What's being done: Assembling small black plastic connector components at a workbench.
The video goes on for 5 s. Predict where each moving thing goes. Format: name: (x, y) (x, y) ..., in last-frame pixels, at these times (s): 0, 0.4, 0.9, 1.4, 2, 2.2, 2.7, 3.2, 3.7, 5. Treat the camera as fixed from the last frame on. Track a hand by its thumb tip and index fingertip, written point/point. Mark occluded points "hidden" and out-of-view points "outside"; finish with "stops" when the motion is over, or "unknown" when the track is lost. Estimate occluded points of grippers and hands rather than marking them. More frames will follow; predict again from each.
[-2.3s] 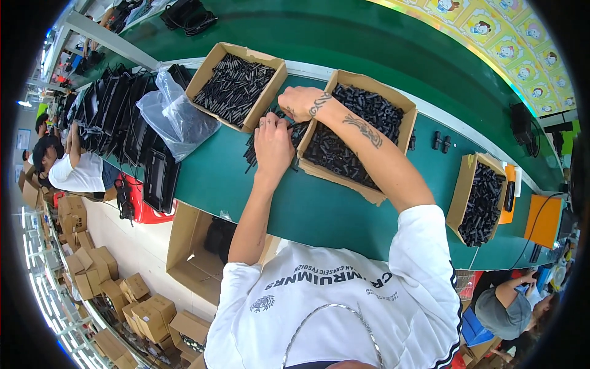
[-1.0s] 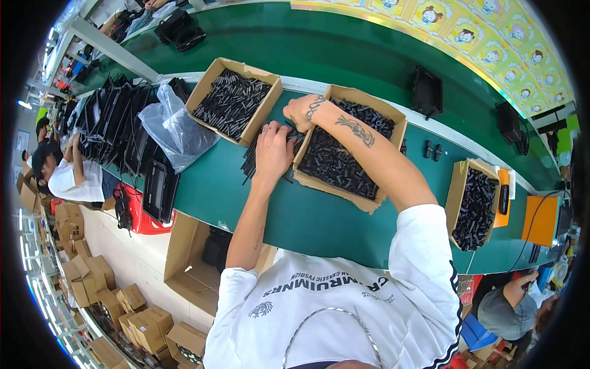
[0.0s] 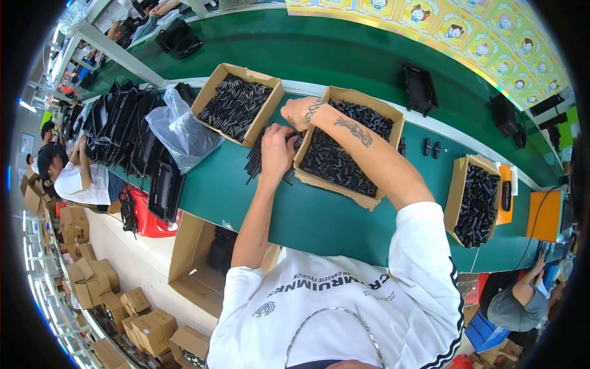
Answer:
thin black rod: (288, 182) (288, 182) (288, 182) (288, 187) (286, 194) (296, 200) (310, 199) (307, 198) (308, 199) (333, 216)
thin black rod with metal tip: hidden (276, 131) hidden hidden (280, 198) (282, 199) (295, 200) (287, 200) (288, 201) (314, 211)
small silver metal tip: hidden hidden hidden hidden (299, 120) (303, 151) (323, 193) (322, 195) (322, 196) hidden
left hand: (294, 138)/(291, 133) (272, 132)/(275, 128) (284, 181)/(271, 185) (285, 199)/(279, 197) (283, 202)/(287, 198) (286, 199)/(296, 196) (300, 198)/(307, 195) (294, 198)/(300, 194) (293, 198)/(300, 195) (320, 211)/(330, 202)
right hand: (302, 128)/(295, 124) (306, 135)/(296, 125) (304, 127)/(298, 121) (308, 131)/(307, 128) (301, 123)/(301, 119) (312, 151)/(304, 147) (330, 193)/(326, 185) (329, 194)/(324, 187) (330, 194)/(327, 187) (327, 202)/(321, 199)

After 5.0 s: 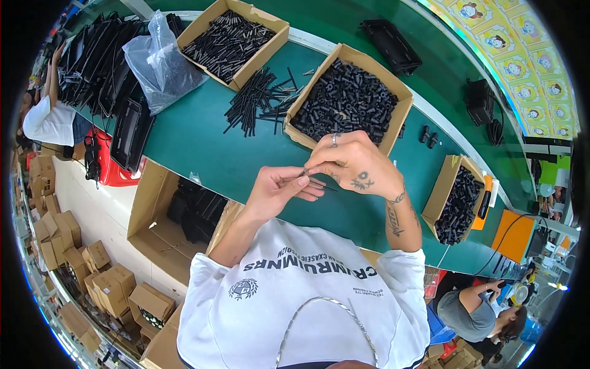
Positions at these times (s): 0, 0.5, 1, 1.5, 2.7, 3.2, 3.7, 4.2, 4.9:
black plastic case with green logo: (391, 46) (391, 46) (391, 46) (391, 46) (391, 46) (391, 46) (375, 19) (413, 221) (349, 205)
thin black rod: (321, 185) (318, 188) (311, 184) (308, 171) hidden hidden hidden hidden hidden
thin black rod with metal tip: (301, 175) (293, 181) (311, 167) (311, 167) hidden hidden hidden hidden hidden
left hand: (307, 177)/(317, 168) (309, 180)/(309, 149) (303, 176)/(310, 160) (296, 164)/(304, 159) (279, 102)/(277, 105) (219, 17)/(222, 12) (213, 22)/(213, 19) (339, 220)/(352, 207) (323, 205)/(343, 197)
right hand: (319, 169)/(314, 164) (313, 179)/(310, 161) (326, 169)/(330, 160) (321, 174)/(328, 166) (335, 125)/(334, 116) (364, 75)/(363, 73) (376, 46)/(376, 36) (431, 239)/(424, 219) (397, 139)/(407, 127)

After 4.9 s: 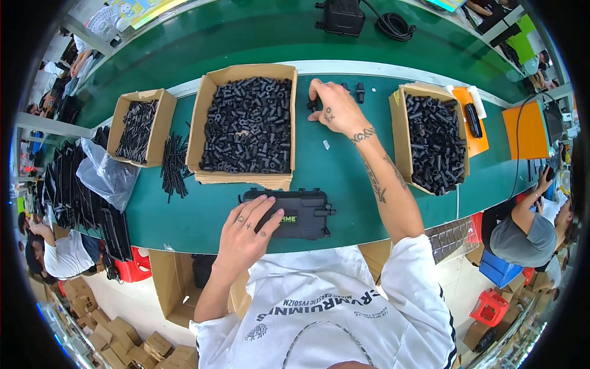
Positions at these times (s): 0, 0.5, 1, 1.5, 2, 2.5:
black plastic connector fitting: (313, 104) (315, 210) (312, 217) (307, 218) stops
left hand: (269, 225)/(279, 209) (311, 192)/(313, 177) (302, 217)/(298, 205) (303, 230)/(295, 220) (294, 218)/(294, 206) (293, 220)/(295, 207)
right hand: (318, 117)/(318, 100) (326, 223)/(320, 196) (324, 223)/(325, 210) (324, 216)/(317, 209) (312, 223)/(316, 214) (311, 240)/(315, 222)

